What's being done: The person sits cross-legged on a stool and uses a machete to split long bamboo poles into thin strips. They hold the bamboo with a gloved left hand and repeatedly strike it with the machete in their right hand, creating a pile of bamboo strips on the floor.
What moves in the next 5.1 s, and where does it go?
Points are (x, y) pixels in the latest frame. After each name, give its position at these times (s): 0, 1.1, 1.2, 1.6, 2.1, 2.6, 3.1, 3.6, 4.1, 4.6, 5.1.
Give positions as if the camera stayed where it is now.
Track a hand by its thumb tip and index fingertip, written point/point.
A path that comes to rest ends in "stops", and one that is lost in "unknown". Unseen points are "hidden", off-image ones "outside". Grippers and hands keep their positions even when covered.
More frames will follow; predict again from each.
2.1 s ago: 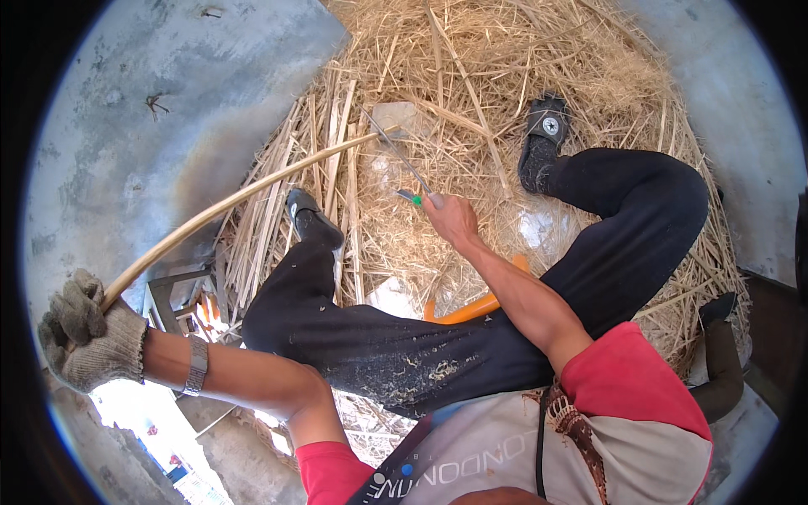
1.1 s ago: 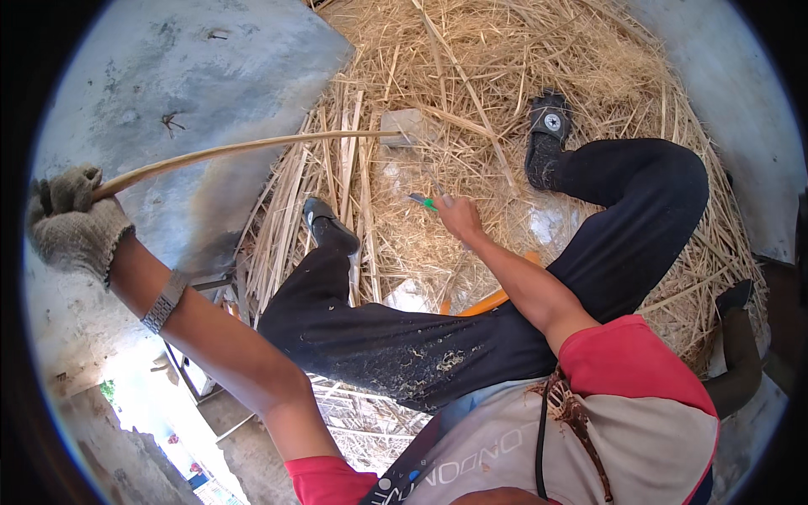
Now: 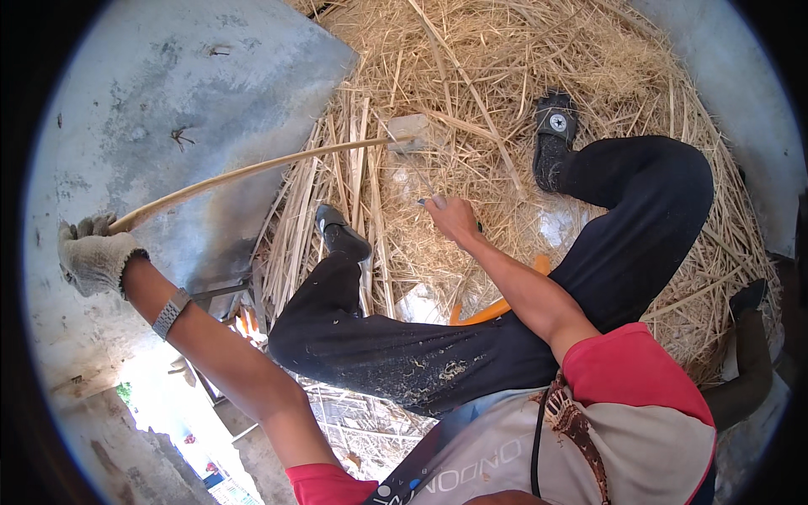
long bamboo strip: (246, 170) (251, 174) (253, 175) (255, 192) (264, 187) (270, 187) (264, 191) (262, 183) (263, 180) (255, 187) (248, 191)
machete with wooden handle: (419, 177) (436, 177) (431, 178) (440, 178) (442, 184) (439, 183) (437, 182) (442, 182) (438, 181) (436, 180) (411, 178)
left hand: (68, 230)/(73, 241) (75, 230)/(79, 267) (79, 234)/(82, 270) (88, 263)/(98, 289) (73, 272)/(92, 291) (91, 283)/(102, 289) (93, 266)/(102, 277) (86, 253)/(95, 263) (86, 260)/(99, 283) (90, 258)/(101, 282) (83, 262)/(90, 282)
right hand: (426, 204)/(438, 214) (450, 215)/(452, 212) (448, 216)/(447, 209) (455, 221)/(456, 215) (454, 217)/(459, 219) (449, 213)/(456, 217) (453, 219)/(458, 218) (452, 221)/(451, 215) (451, 221)/(453, 219) (449, 217)/(450, 213) (428, 218)/(431, 214)

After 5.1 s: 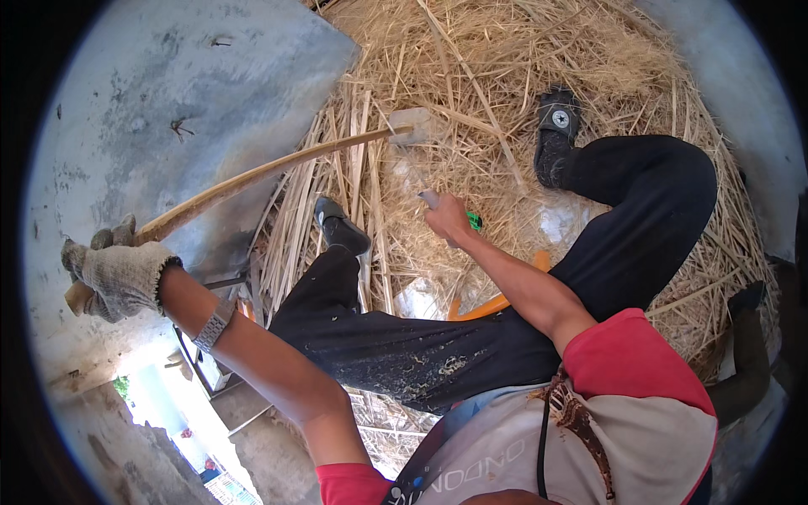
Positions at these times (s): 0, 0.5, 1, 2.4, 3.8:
long bamboo strip: (247, 178) (235, 181) (234, 169) (238, 150) (235, 184)
machete with wooden handle: (412, 170) (431, 168) (353, 158) (377, 156) (312, 183)
left hand: (78, 249)/(85, 270) (75, 234)/(83, 258) (88, 221)/(91, 237) (82, 185)/(96, 191) (98, 235)/(131, 242)
right hand: (429, 211)/(431, 207) (440, 209)/(441, 209) (395, 221)/(392, 218) (403, 219)/(400, 210) (379, 237)/(381, 232)

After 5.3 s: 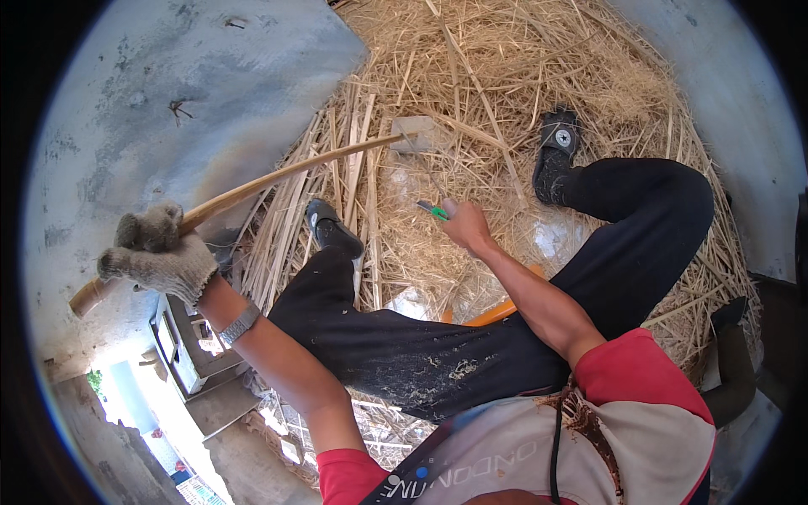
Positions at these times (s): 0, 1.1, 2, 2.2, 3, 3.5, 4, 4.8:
long bamboo strip: (250, 188) (246, 196) (258, 191) (251, 194) (256, 193) (251, 191) (243, 183) (256, 165)
machete with wooden handle: (433, 179) (423, 169) (356, 177) (358, 178) (362, 179) (333, 182) (336, 169) (393, 167)
left hand: (98, 270)/(145, 250) (121, 298)/(162, 256) (138, 263)/(146, 236) (138, 260)/(151, 234) (150, 235)/(175, 231) (148, 231)/(177, 215) (147, 202)/(180, 205) (157, 170)/(175, 207)
right hand: (450, 222)/(445, 213) (438, 221)/(436, 220) (411, 230)/(411, 228) (411, 225)/(411, 225) (408, 227)/(407, 226) (404, 235)/(405, 231) (405, 231)/(408, 228) (421, 221)/(419, 219)

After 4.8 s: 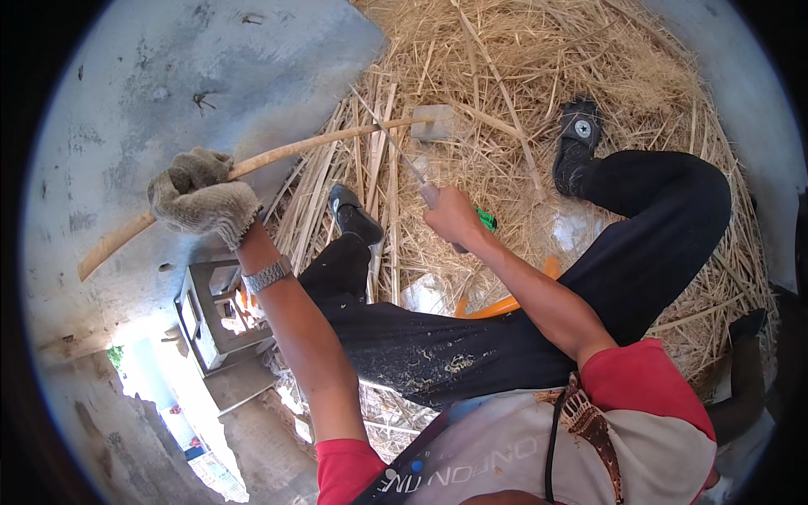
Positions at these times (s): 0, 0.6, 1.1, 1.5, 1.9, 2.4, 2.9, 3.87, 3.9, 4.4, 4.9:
long bamboo strip: (260, 160) (268, 127) (266, 126) (277, 99) (292, 77) (272, 99) (256, 134) (267, 113) (268, 114) (277, 112) (288, 110)
machete with wooden handle: (404, 157) (374, 143) (371, 140) (403, 143) (427, 143) (415, 142) (381, 154) (393, 141) (383, 137) (404, 140) (433, 147)
left hand: (171, 170)/(187, 200) (173, 122)/(195, 145) (167, 126)/(183, 140) (192, 78)/(211, 100) (210, 49)/(220, 75) (191, 78)/(199, 112) (182, 120)/(195, 154) (173, 83)/(196, 116) (174, 81)/(196, 116) (160, 90)/(190, 111) (202, 80)/(220, 102)
right hand: (431, 210)/(430, 208) (419, 213)/(424, 212) (416, 216)/(424, 215) (431, 207)/(440, 210) (439, 204)/(448, 210) (434, 204)/(436, 201) (416, 210)/(417, 202) (422, 209)/(430, 211) (419, 207)/(427, 209) (426, 204)/(428, 199) (438, 192)/(448, 190)

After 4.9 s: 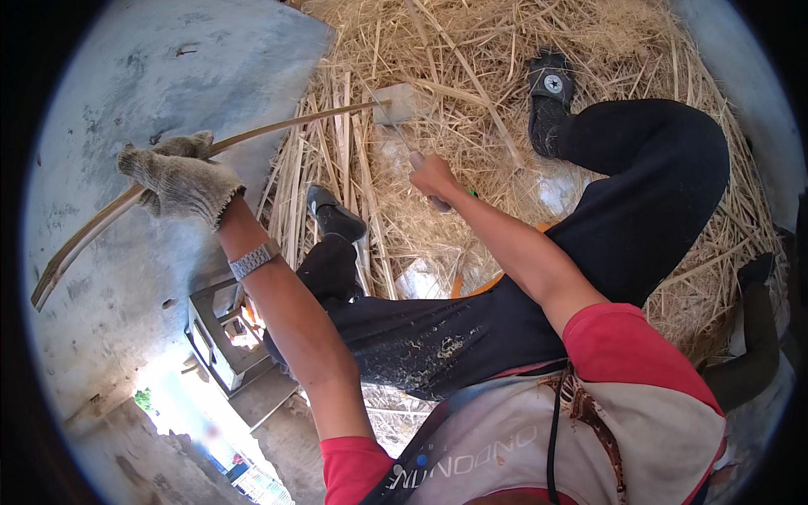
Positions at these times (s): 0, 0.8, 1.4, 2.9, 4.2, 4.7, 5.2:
long bamboo strip: (222, 145) (205, 167) (176, 194) (204, 228) (182, 263) (189, 248) (179, 238)
machete with wooden handle: (398, 131) (423, 141) (317, 140) (221, 216) (211, 330) (267, 206) (338, 162)
left hand: (131, 148)/(157, 159) (134, 181)/(143, 165) (63, 322)/(72, 235) (151, 263)/(161, 255) (87, 382)/(104, 362) (91, 335)/(108, 329) (83, 318)/(97, 312)
right hand: (411, 177)/(422, 171) (438, 179)/(448, 173) (352, 191)/(363, 182) (301, 289)/(333, 260) (316, 399)/(338, 355) (334, 276)/(364, 259) (387, 224)/(386, 220)

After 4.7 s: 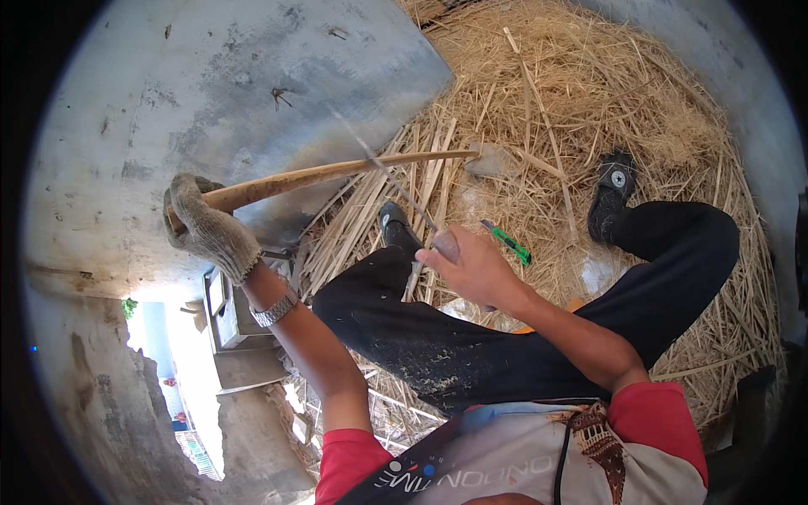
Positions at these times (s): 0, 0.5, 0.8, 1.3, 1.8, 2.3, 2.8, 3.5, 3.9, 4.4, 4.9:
long bamboo strip: (326, 172) (321, 160) (331, 145) (350, 119) (340, 116) (346, 112) (353, 109) (331, 137) (346, 151) (337, 179) (332, 185)
machete with wooden handle: (391, 181) (444, 179) (370, 166) (496, 198) (369, 150) (448, 171) (444, 158) (378, 170) (357, 189) (402, 185) (352, 202)
left hand: (180, 178)/(199, 188) (184, 159)/(200, 167) (193, 120)/(210, 133) (225, 63)/(240, 76) (218, 65)/(230, 79) (225, 49)/(235, 75) (236, 41)/(249, 53) (147, 129)/(204, 117) (148, 155)/(215, 181) (161, 212)/(199, 229) (163, 223)/(204, 234)
right hand: (423, 256)/(447, 255) (464, 242)/(463, 241) (441, 246)/(446, 243) (505, 240)/(507, 238) (429, 255)/(442, 251) (467, 244)/(469, 243) (469, 235)/(473, 233) (441, 268)/(447, 253) (434, 285)/(442, 275) (458, 256)/(460, 256) (437, 267)/(432, 257)

